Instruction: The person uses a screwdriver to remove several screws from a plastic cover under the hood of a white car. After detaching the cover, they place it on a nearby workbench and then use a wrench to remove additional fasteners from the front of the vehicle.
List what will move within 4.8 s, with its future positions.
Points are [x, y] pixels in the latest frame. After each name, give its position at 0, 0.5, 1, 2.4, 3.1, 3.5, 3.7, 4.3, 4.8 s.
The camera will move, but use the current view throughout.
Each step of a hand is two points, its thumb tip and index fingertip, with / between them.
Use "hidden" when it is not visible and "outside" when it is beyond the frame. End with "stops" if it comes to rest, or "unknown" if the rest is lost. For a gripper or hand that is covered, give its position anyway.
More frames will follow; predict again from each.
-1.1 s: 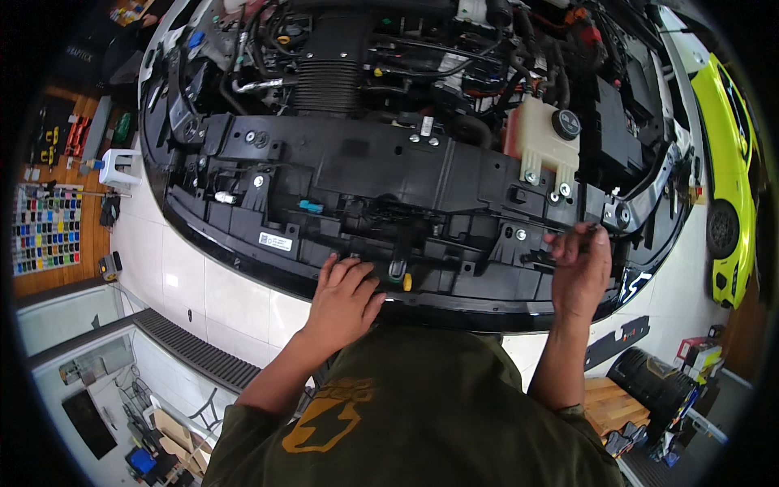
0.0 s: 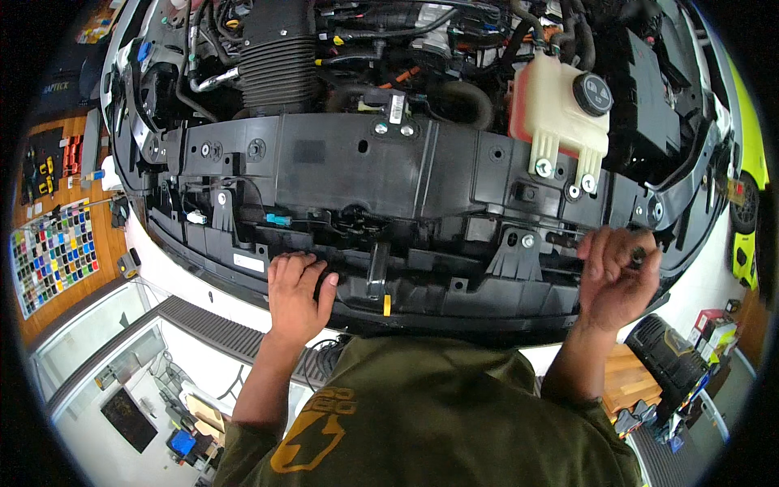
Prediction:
small dark metal hand tool: [605, 248] [576, 258] [551, 280] hidden [581, 362] [471, 408] [481, 406] [514, 398] [514, 373]
left hand: [332, 281]/[322, 266] [323, 297]/[320, 278] [309, 303]/[304, 287] [326, 286]/[319, 281] [304, 280]/[300, 267] [316, 287]/[307, 274] [448, 337]/[447, 319] [610, 297]/[629, 268] [609, 270]/[610, 228]
right hand: [666, 258]/[624, 263] [550, 271]/[564, 251] [542, 291]/[551, 258] [566, 234]/[576, 207] [575, 360]/[591, 348] [470, 403]/[470, 403] [458, 402]/[460, 401] [526, 388]/[527, 383] [518, 369]/[519, 364]

